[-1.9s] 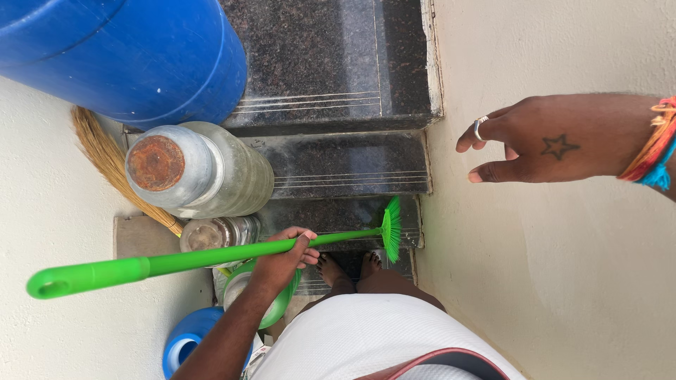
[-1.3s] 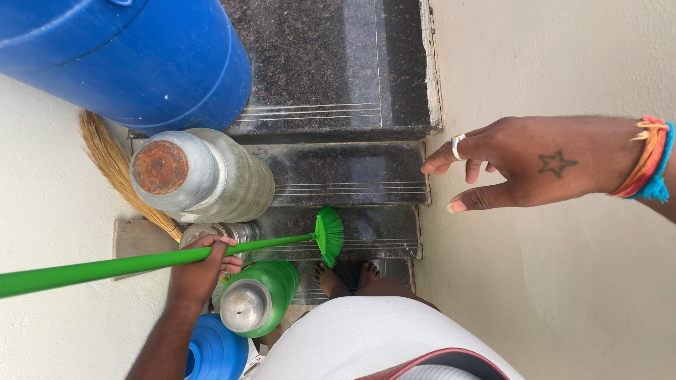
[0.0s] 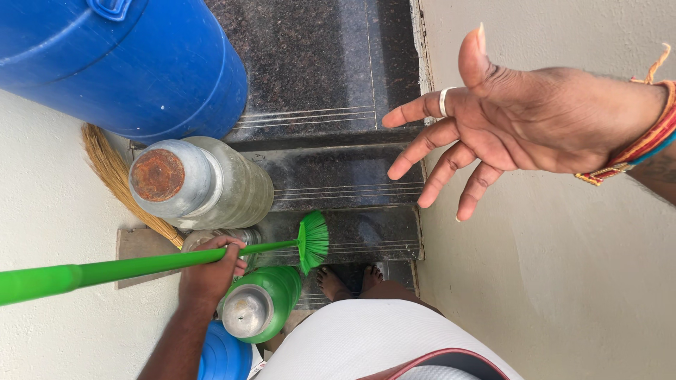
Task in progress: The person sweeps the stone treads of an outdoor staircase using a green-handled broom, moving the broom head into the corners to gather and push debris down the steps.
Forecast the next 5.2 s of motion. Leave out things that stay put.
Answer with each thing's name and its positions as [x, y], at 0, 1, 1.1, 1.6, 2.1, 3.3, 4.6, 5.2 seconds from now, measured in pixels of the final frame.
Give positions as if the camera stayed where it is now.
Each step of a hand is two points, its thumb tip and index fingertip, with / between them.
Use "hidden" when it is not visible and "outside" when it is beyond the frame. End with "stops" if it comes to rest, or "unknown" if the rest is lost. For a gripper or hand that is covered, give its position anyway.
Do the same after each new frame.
green long-handled broom: [201, 256] [254, 266] [268, 276] [213, 340] [243, 301] [226, 295] [225, 254] [290, 273]
left hand: [235, 244]/[244, 246] [290, 251]/[300, 253] [295, 261]/[305, 261] [238, 313]/[245, 308] [276, 282]/[290, 282] [260, 277]/[274, 277] [262, 245]/[263, 252] [323, 260]/[326, 256]
right hand: [457, 67]/[395, 128] [449, 97]/[378, 155] [423, 137]/[383, 173] [414, 171]/[400, 160] [419, 185]/[399, 187] [399, 198]/[398, 188] [403, 230]/[403, 201] [407, 234]/[407, 197]

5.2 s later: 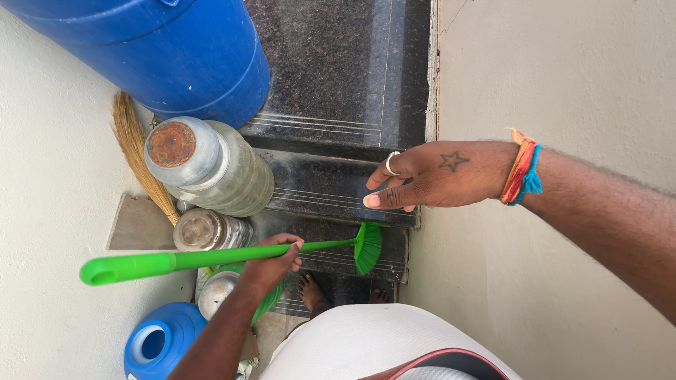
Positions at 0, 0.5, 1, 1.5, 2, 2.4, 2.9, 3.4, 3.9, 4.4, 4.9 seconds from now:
green long-handled broom: [266, 251] [191, 268] [248, 237] [263, 257] [195, 231] [231, 219] [193, 282] [158, 300] [183, 231] [193, 269] [143, 281]
left hand: [299, 245]/[303, 243] [224, 261]/[228, 260] [283, 235]/[293, 239] [294, 255]/[298, 253] [230, 231]/[233, 229] [263, 217]/[272, 215] [220, 266]/[227, 259] [186, 276]/[192, 278] [221, 213]/[233, 222] [224, 250]/[230, 251] [174, 255]/[184, 267]
right hand: [366, 205]/[378, 186] [377, 225]/[392, 192] [386, 231]/[396, 196] [384, 232]/[395, 194] [386, 232]/[396, 197] [385, 232]/[394, 197] [384, 234]/[391, 196] [381, 237]/[390, 198] [383, 238]/[387, 199] stops

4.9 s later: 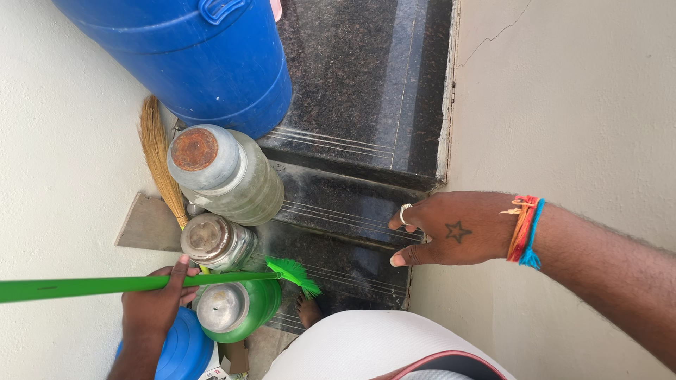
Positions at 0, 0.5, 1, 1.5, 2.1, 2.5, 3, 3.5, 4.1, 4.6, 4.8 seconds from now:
green long-handled broom: [153, 283] [242, 233] [265, 253] [178, 250] [229, 233] [232, 274] [150, 264] [233, 230] [210, 227] [202, 204] [228, 195]
left hand: [185, 260]/[193, 272] [280, 231]/[285, 232] [297, 254]/[300, 248] [213, 244]/[219, 237] [265, 232]/[275, 225] [263, 268]/[267, 262] [182, 254]/[192, 246] [271, 231]/[280, 226] [242, 226]/[247, 222] [239, 211]/[248, 211] [265, 201]/[278, 200]
right hand: [395, 266]/[401, 226] [390, 265]/[398, 226] [393, 258]/[398, 220] [395, 263]/[399, 226] [395, 169]/[377, 164] [433, 119]/[384, 152] [444, 113]/[393, 151] [441, 112]/[388, 147] [441, 108]/[384, 150] [450, 115]/[407, 146] [449, 118]/[410, 143]

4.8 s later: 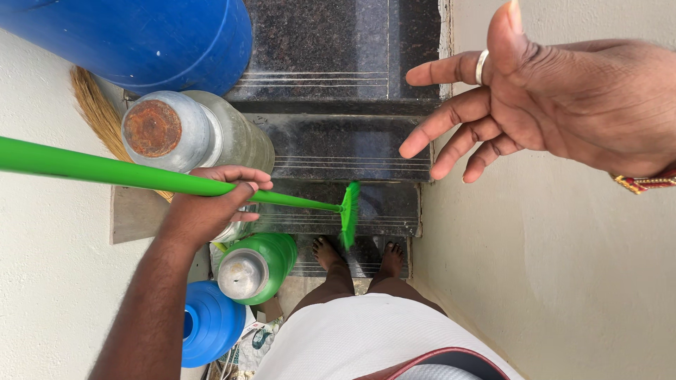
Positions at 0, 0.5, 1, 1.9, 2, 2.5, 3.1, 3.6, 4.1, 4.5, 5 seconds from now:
green long-handled broom: [206, 187] [239, 229] [145, 211] [227, 210] [209, 211] [138, 185] [243, 121] [184, 186] [86, 237] [58, 241] [203, 182]
left hand: [253, 184]/[268, 179] [273, 218]/[280, 212] [183, 200]/[198, 191] [263, 203]/[267, 196] [244, 205]/[249, 197] [191, 178]/[205, 162] [291, 112]/[296, 101] [222, 170]/[227, 160] [125, 210]/[132, 197] [92, 212]/[107, 196] [241, 167]/[250, 155]
right hand: [499, 30]/[424, 79] [496, 26]/[422, 81] [492, 41]/[419, 86] [485, 58]/[422, 84] [488, 60]/[423, 86] [485, 53]/[440, 91] [493, 56]/[447, 96] [485, 74]/[445, 89] [472, 94]/[444, 107] [475, 97]/[443, 109] [470, 104]/[433, 108]

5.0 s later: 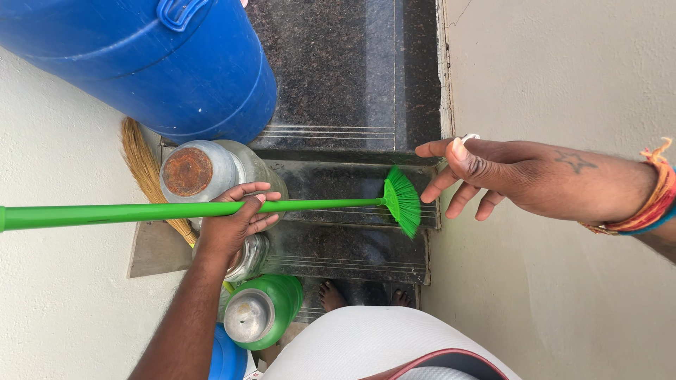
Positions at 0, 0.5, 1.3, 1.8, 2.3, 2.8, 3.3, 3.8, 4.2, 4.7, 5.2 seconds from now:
green long-handled broom: [224, 209] [122, 238] [223, 205] [205, 203] [130, 227] [227, 217] [316, 187] [275, 209] [206, 224] [219, 244] [215, 219]
left hand: [259, 197]/[267, 187] [163, 219]/[174, 209] [261, 189]/[271, 177] [238, 188]/[250, 187] [162, 208]/[172, 207] [259, 205]/[269, 202] [353, 184]/[363, 188] [308, 202]/[315, 196] [237, 211]/[245, 202] [248, 233]/[247, 225] [245, 210]/[250, 209]
right hand: [455, 154]/[427, 154] [452, 159]/[425, 163] [463, 138]/[429, 144] [465, 145]/[429, 144] [454, 159]/[428, 155] [443, 185]/[444, 199] [445, 178]/[453, 171] [442, 194]/[458, 195] [440, 200]/[471, 207] [437, 210]/[452, 202] [435, 221]/[443, 196]

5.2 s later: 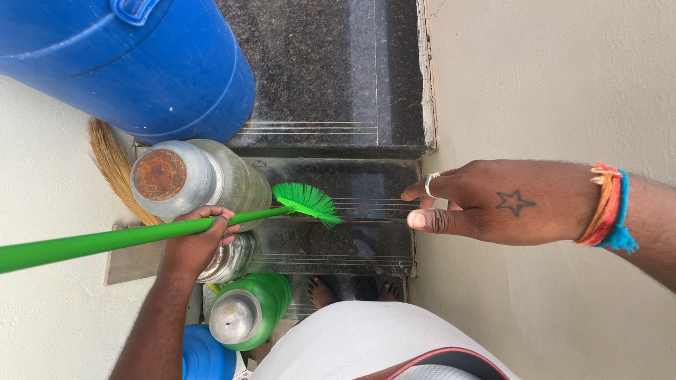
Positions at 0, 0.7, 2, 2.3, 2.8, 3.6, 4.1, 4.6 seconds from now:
green long-handled broom: [194, 226] [230, 240] [230, 219] [229, 217] [220, 231] [280, 221] [195, 218] [190, 199]
left hand: [226, 215]/[232, 213] [249, 216]/[249, 207] [258, 207]/[264, 205] [258, 197]/[264, 194] [250, 217]/[258, 216] [312, 212]/[317, 206] [228, 214]/[238, 214] [224, 190]/[242, 182]
right hand: [412, 224]/[423, 196] [412, 229]/[422, 202] [410, 234]/[419, 211] [413, 234]/[420, 210] [413, 235]/[422, 209] [421, 255]/[428, 219] [425, 261]/[432, 222] [426, 260]/[430, 222]

